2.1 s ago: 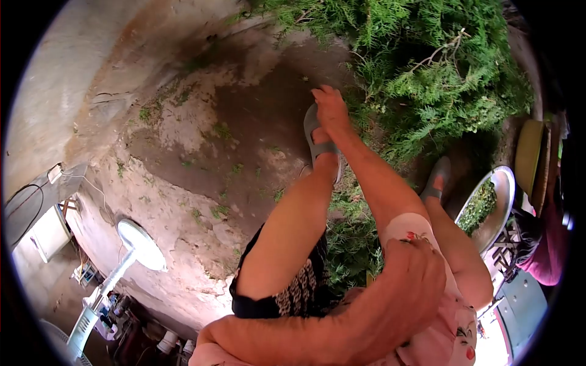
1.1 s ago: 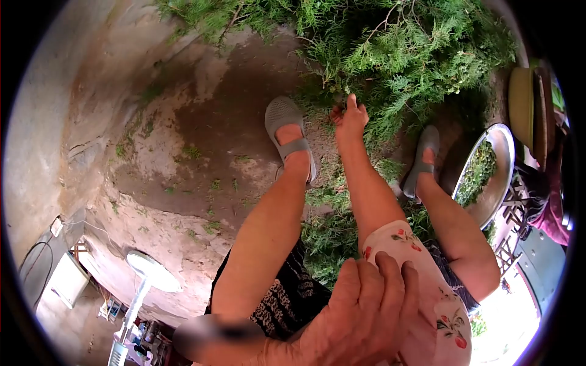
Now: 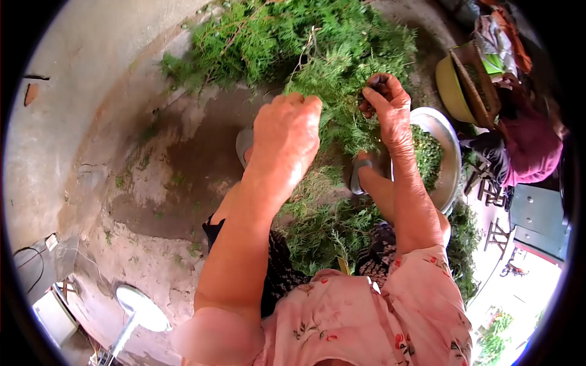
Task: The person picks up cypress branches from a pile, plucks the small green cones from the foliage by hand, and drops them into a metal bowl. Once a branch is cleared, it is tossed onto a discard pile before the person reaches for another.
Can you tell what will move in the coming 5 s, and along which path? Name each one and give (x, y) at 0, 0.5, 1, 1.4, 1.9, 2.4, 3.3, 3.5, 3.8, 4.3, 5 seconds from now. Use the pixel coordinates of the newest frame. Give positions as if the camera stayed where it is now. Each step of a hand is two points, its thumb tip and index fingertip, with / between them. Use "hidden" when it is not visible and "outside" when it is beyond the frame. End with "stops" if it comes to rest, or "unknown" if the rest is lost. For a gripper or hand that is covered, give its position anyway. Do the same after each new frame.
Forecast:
large leafy cypress branch: (331, 124) (376, 101) (408, 103) (411, 103) (410, 101) (402, 100) (405, 131) (393, 136) (384, 129) (390, 117) (391, 108)
left hand: (304, 118)/(312, 109) (371, 111)/(377, 95) (413, 109)/(411, 103) (407, 106)/(407, 102) (420, 122)/(417, 116) (404, 118)/(404, 111) (400, 100)/(398, 96) (381, 76)/(386, 85) (358, 55)/(364, 73) (355, 74)/(366, 61) (405, 87)/(405, 78)
right hand: (367, 90)/(369, 83) (414, 97)/(414, 72) (436, 103)/(423, 78) (452, 89)/(428, 93) (438, 91)/(428, 94) (475, 101)/(461, 99) (474, 126)/(471, 130) (479, 137)/(479, 137) (474, 132)/(472, 128) (404, 133)/(377, 134) (369, 150)/(365, 130)

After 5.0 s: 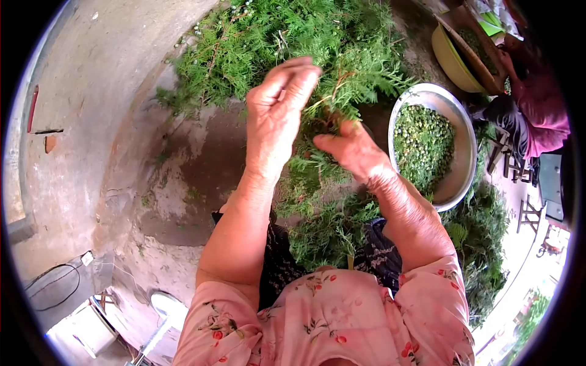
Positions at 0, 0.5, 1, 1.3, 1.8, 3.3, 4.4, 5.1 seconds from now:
large leafy cypress branch: (341, 96) (328, 92) (324, 85) (319, 89) (326, 86) (308, 111) (305, 81) (334, 93)
left hand: (306, 76)/(312, 65) (270, 77)/(257, 73) (312, 83)/(315, 87) (332, 109)/(324, 96) (340, 127)/(339, 113) (257, 68)/(260, 93) (297, 89)/(289, 82) (320, 115)/(328, 110)
right hand: (319, 146)/(319, 126) (345, 96)/(343, 86) (317, 123)/(319, 122) (304, 160)/(317, 146) (342, 111)/(361, 64) (345, 119)/(341, 100) (312, 145)/(313, 132) (373, 77)/(366, 75)

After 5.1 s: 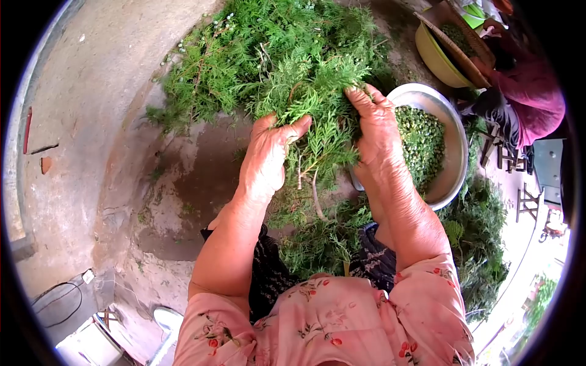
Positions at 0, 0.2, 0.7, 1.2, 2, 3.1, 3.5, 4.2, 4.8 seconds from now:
large leafy cypress branch: (309, 105) (306, 107) (273, 97) (275, 97) (261, 97) (284, 103) (274, 104) (268, 106) (252, 104)
left hand: (296, 129)/(304, 123) (300, 122)/(300, 113) (256, 98)/(244, 104) (285, 111)/(277, 98) (251, 103)/(255, 95) (288, 118)/(282, 103) (279, 108)/(280, 100) (283, 128)/(285, 127) (251, 116)/(266, 112)
right hand: (346, 86)/(341, 84) (353, 83)/(350, 83) (355, 86)/(351, 88) (307, 114)/(308, 106) (307, 133)/(305, 126) (317, 134)/(312, 109) (313, 137)/(304, 129) (322, 121)/(312, 125) (316, 119)/(302, 120)

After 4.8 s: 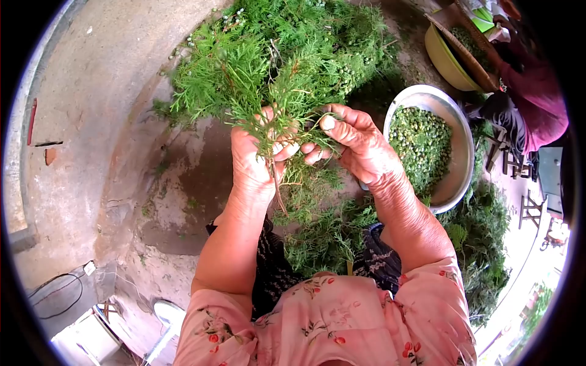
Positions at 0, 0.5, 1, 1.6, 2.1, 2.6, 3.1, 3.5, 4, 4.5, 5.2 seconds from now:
large leafy cypress branch: (264, 99) (268, 101) (290, 101) (264, 99) (281, 97) (294, 96) (287, 94) (298, 94) (299, 102) (310, 120) (313, 203)
left hand: (262, 111)/(278, 107) (278, 117)/(286, 99) (290, 109)/(306, 103) (275, 102)/(285, 96) (285, 103)/(294, 105) (305, 114)/(305, 118) (288, 106)/(292, 114) (302, 112)/(305, 118) (315, 126)/(312, 137) (317, 145)/(319, 150) (315, 223)/(319, 230)
right hand: (328, 116)/(314, 117) (343, 99)/(334, 93) (317, 122)/(326, 118) (345, 94)/(336, 113) (304, 137)/(316, 127) (322, 116)/(313, 120) (317, 121)/(315, 118) (335, 117)/(334, 110) (348, 124)/(336, 115) (349, 142)/(337, 134) (349, 213)/(344, 207)

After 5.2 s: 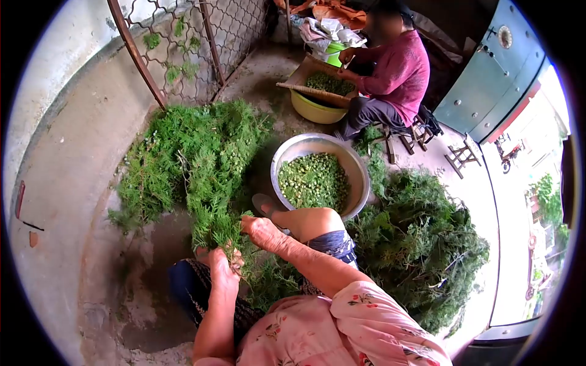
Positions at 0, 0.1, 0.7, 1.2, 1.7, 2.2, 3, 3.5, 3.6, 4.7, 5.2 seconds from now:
large leafy cypress branch: (220, 231) (221, 235) (210, 248) (217, 243) (216, 240) (223, 236) (363, 178) hidden hidden hidden hidden
left hand: (225, 242)/(229, 244) (224, 251)/(229, 252) (217, 258)/(216, 255) (220, 254)/(216, 253) (221, 248)/(214, 247) (230, 247)/(222, 239) (237, 243)/(245, 239) (192, 242)/(198, 238) (164, 237)/(169, 235) (220, 200)/(215, 198) (205, 191)/(202, 189)
right hand: (250, 233)/(244, 230) (252, 235)/(244, 232) (270, 243)/(267, 236) (339, 180)/(344, 165) (274, 240)/(269, 230) (237, 263)/(241, 244) (356, 203)/(355, 204) (415, 232)/(418, 229) (385, 214)/(384, 208) (220, 206)/(219, 204) (196, 167)/(198, 165)

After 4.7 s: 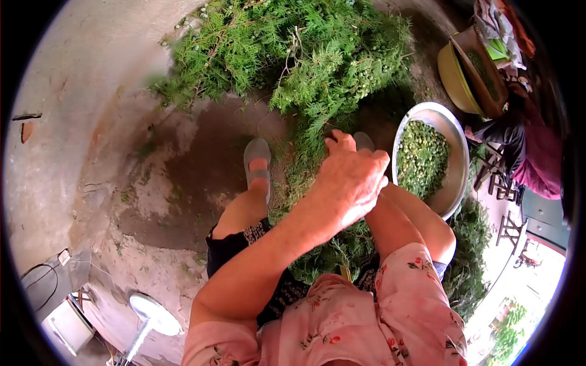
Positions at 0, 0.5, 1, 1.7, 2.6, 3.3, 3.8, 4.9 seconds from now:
small cypress sprig: hidden (313, 60) (302, 64) (335, 98) (367, 119) (396, 190) hidden hidden
left hand: (379, 180)/(372, 169) (369, 155)/(363, 143) (288, 82)/(276, 72) (333, 105)/(334, 104) (369, 131)/(368, 133) (390, 199)/(382, 190) (383, 230)/(383, 214) (379, 203)/(376, 187)
right hand: (331, 140)/(330, 136) (317, 64)/(318, 62) (306, 85)/(306, 75) (376, 115)/(371, 96) (419, 108)/(407, 99) (465, 124)/(463, 118) (474, 130)/(472, 125) (401, 111)/(394, 107)

